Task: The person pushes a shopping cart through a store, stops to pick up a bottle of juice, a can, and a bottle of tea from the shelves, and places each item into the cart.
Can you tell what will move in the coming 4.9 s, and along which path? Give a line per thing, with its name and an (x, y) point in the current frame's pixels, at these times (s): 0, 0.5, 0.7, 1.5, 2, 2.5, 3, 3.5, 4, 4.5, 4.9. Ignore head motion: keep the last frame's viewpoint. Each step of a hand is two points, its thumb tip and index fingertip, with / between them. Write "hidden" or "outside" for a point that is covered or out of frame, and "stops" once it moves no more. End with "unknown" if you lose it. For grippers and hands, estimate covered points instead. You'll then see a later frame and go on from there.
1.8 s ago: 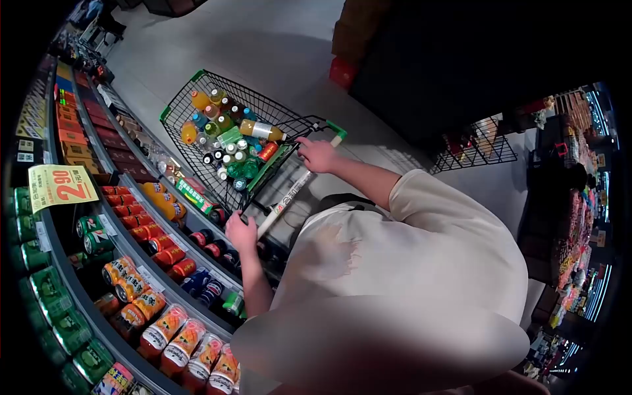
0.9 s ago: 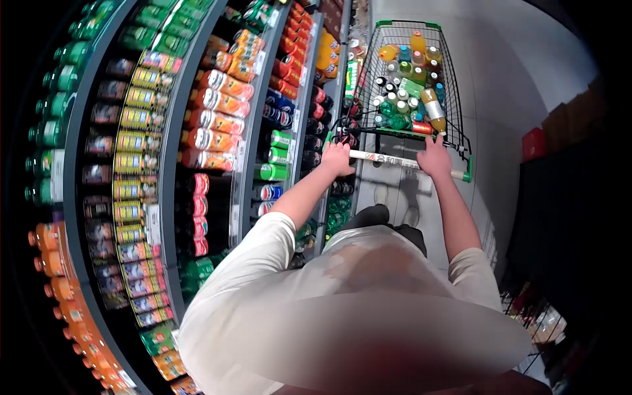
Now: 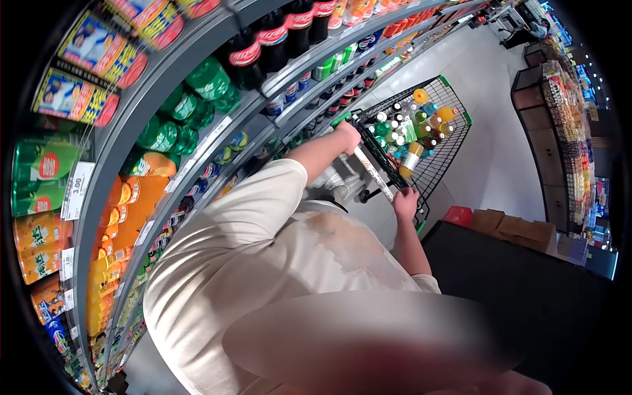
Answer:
black wire shopping cart with green trim: (408, 143) (381, 160) (377, 173) (376, 243) (363, 261) (325, 265) (294, 272) (278, 281) (275, 290) (287, 274) (289, 275)
left hand: (347, 152)/(346, 145) (314, 185)/(319, 173) (304, 201)/(307, 188) (287, 248)/(285, 237) (276, 267)/(273, 258) (261, 283)/(261, 276) (245, 289)/(245, 284) (235, 296)/(234, 293) (233, 309)/(234, 303) (205, 257)/(201, 249) (190, 225)/(193, 223)
right hand: (399, 192)/(403, 191) (376, 220)/(378, 218) (366, 234)/(368, 232) (347, 284)/(351, 280) (335, 301)/(340, 297) (323, 309)/(327, 308) (306, 317)/(310, 314) (295, 324)/(298, 322) (290, 333)/(293, 331) stops

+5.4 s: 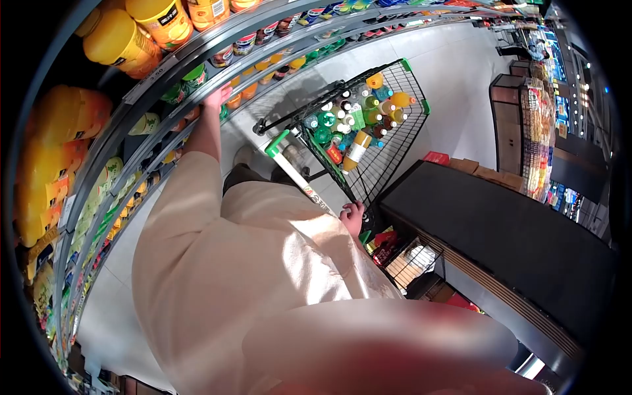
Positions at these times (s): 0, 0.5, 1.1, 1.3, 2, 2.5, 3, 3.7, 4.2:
black wire shopping cart with green trim: (357, 130) (353, 131) (357, 129) (367, 132) (377, 133) (384, 127) (382, 120) (360, 132) (357, 144)
orange drink bottle: (229, 87) (222, 94) (255, 131) (299, 128) (390, 176) (361, 139) (356, 131) stops
left hand: (222, 80)/(224, 78) (220, 93)/(219, 95) (241, 168)/(240, 160) (274, 180)/(273, 171) (306, 151)/(308, 147) (305, 147)/(305, 143) (311, 140)/(310, 137) (304, 147)/(299, 143) (297, 153)/(285, 146)
right hand: (344, 212)/(345, 207) (345, 211)/(345, 206) (338, 195)/(341, 189) (338, 169)/(325, 161) (396, 175)/(378, 171) (358, 133)/(353, 135) (348, 131)/(349, 131) (356, 199)/(359, 193) (343, 210)/(358, 199)

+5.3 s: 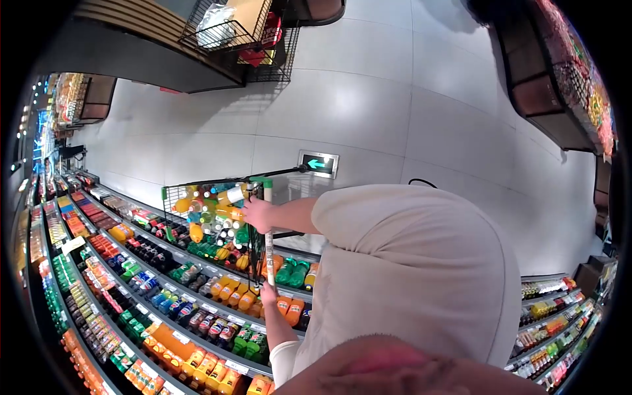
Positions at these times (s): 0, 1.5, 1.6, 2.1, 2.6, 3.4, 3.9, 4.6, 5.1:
black wire shopping cart with green trim: (219, 219) (324, 293) (339, 293) (390, 286) (421, 293) (470, 295) (496, 273) (514, 273) (521, 280)
left hand: (266, 280)/(273, 286) (357, 317)/(360, 317) (366, 317)/(370, 319) (408, 314)/(408, 315) (436, 308)/(433, 310) (479, 308)/(475, 309) (495, 298)/(489, 300) (520, 282)/(514, 284) (535, 280)/(525, 287)
right hand: (260, 226)/(254, 218) (376, 263)/(361, 257) (388, 266)/(374, 259) (434, 264)/(422, 258) (464, 264)/(454, 261) (498, 261)/(492, 258) (520, 256)/(514, 251) (537, 242)/(532, 241) (540, 243)/(536, 243)

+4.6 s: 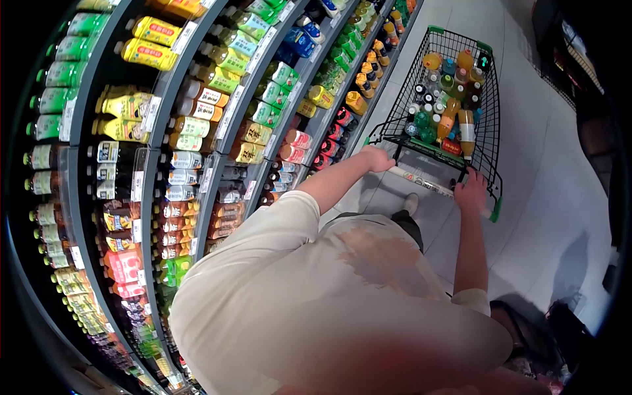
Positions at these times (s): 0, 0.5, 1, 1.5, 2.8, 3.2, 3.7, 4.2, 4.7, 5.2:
black wire shopping cart with green trim: (442, 114) (425, 142) (404, 173) (393, 188) (378, 210) (383, 202) (372, 201) (368, 195) (366, 182) (365, 188)
left hand: (393, 163)/(381, 165) (365, 217)/(352, 203) (326, 244)/(317, 228) (314, 259)/(305, 245) (308, 289)/(302, 275) (305, 281)/(309, 275) (300, 274)/(299, 263) (297, 268)/(295, 261) (292, 262)/(290, 258) (292, 264)/(291, 258)
right hand: (464, 184)/(470, 169) (431, 224)/(438, 210) (387, 257)/(396, 243) (367, 272)/(378, 260) (360, 299)/(370, 287) (365, 293)/(370, 282) (303, 257)/(299, 252) (282, 207)/(276, 193) (259, 186)/(259, 178) (270, 195)/(270, 189)

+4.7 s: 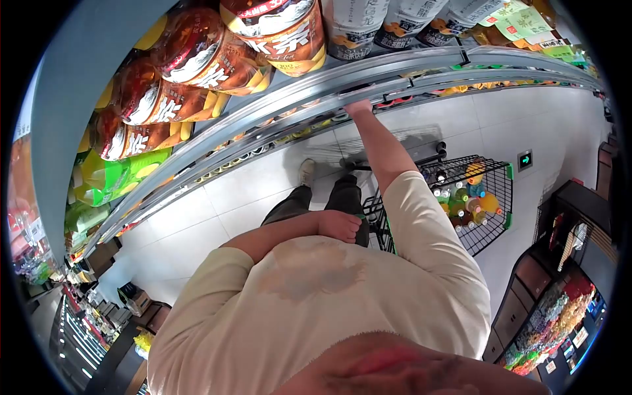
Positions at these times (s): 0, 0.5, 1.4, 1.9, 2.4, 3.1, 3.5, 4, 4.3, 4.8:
black wire shopping cart with green trim: (449, 204) (444, 207) (436, 225) (436, 225) (436, 225) (436, 225) (444, 227) (445, 227) (442, 230) (434, 234)
tea bottle with white label and cap: hidden (352, 117) (306, 206) (285, 221) (329, 223) (413, 256) (425, 239) (449, 209) (439, 209) (439, 209)
left hand: (345, 244)/(345, 238) (345, 248)/(347, 239) (275, 247)/(281, 210) (250, 230)/(278, 249) (294, 208)/(313, 210) (366, 248)/(382, 235) (372, 246)/(385, 238) (372, 250)/(385, 243) (369, 253)/(380, 247) (357, 255)/(369, 246)
right hand: (340, 97)/(343, 85) (357, 126)/(364, 119) (291, 214)/(280, 201) (272, 243)/(276, 204) (322, 242)/(338, 231) (420, 275)/(409, 262) (434, 245)/(428, 243) (453, 219)/(452, 217) (420, 227)/(414, 223) (393, 272)/(394, 267)

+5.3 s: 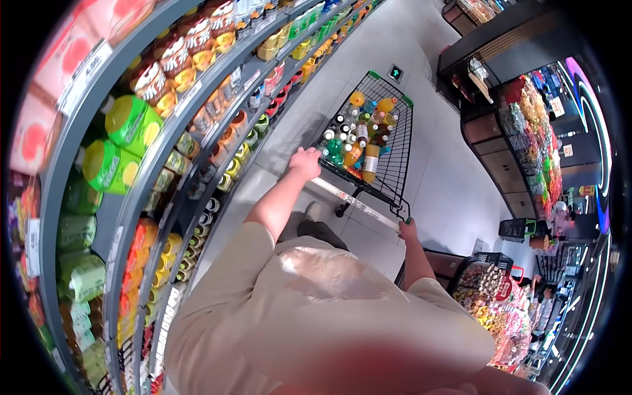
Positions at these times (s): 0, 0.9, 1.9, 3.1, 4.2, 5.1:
black wire shopping cart with green trim: (361, 143) (342, 174) (322, 211) (278, 284) (251, 324) (238, 349)
left hand: (315, 168)/(318, 157) (274, 211)/(280, 186) (239, 245)/(240, 242) (206, 333)/(199, 323) (189, 367)/(181, 361) (189, 386)/(181, 378)
right hand: (399, 221)/(405, 217) (377, 252)/(375, 255) (350, 295)/(350, 297) (297, 363)/(301, 360) (265, 389)/(268, 386) outside

